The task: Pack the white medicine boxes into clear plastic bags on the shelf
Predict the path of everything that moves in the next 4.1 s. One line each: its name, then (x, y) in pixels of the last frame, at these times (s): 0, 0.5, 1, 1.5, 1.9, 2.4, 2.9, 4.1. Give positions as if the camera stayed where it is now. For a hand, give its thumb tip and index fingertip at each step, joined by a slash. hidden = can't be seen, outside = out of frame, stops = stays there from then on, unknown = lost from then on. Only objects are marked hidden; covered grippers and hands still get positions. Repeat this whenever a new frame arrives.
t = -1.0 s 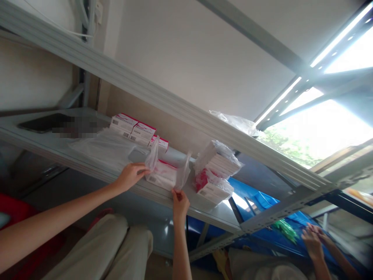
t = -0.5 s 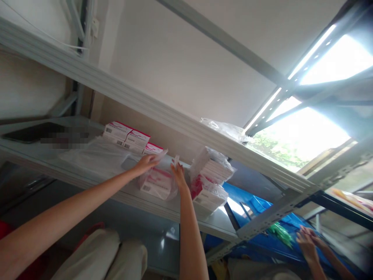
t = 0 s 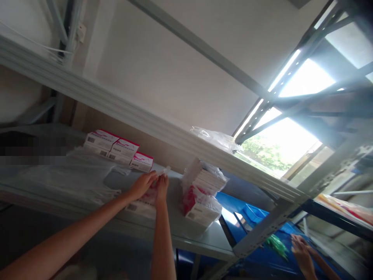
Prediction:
right hand: (162, 173)/(159, 175) (154, 178)/(150, 175) (163, 173)/(154, 175) (157, 175)/(152, 182) (159, 183)/(153, 181) (158, 180)/(153, 178) (158, 181)/(152, 178) (169, 193)/(166, 197)

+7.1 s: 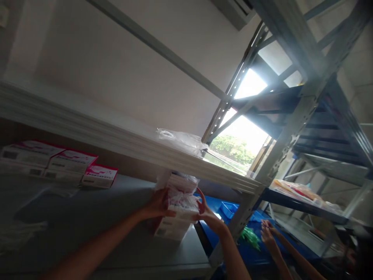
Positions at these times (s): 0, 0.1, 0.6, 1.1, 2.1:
clear plastic bag: hidden hidden hidden outside (37, 218)
left hand: (176, 217)/(176, 189) (175, 217)/(173, 190) (146, 222)/(148, 197) (7, 206)/(14, 198) (56, 204)/(57, 207)
right hand: (197, 217)/(194, 190) (196, 216)/(196, 190) (193, 237)/(208, 225) (74, 239)/(70, 229) (57, 230)/(62, 209)

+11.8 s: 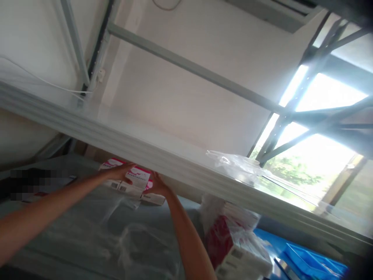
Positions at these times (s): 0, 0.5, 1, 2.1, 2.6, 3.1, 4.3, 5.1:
clear plastic bag: (149, 250) (149, 250) (149, 250) (149, 250) (144, 244) (140, 238) (143, 233) (160, 266)
white and pink medicine box: (139, 177) (144, 186) (152, 201) (161, 239) (163, 224) (158, 235) (149, 236) (158, 246)

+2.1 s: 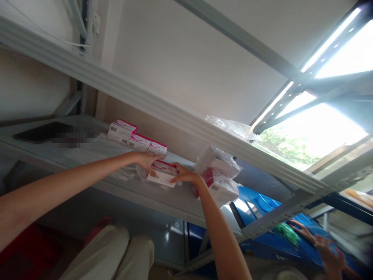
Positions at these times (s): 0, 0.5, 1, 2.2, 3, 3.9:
clear plastic bag: (153, 177) (150, 174) (147, 170) (150, 172) (161, 183) (163, 173)
white and pink medicine box: (163, 173) (164, 166) (160, 171) (154, 172) (160, 178) (157, 179)
right hand: (171, 183)/(169, 167) (173, 172)/(173, 165) (166, 181)/(161, 165) (166, 171)/(164, 173) (178, 174)/(175, 176) (194, 170)/(192, 167)

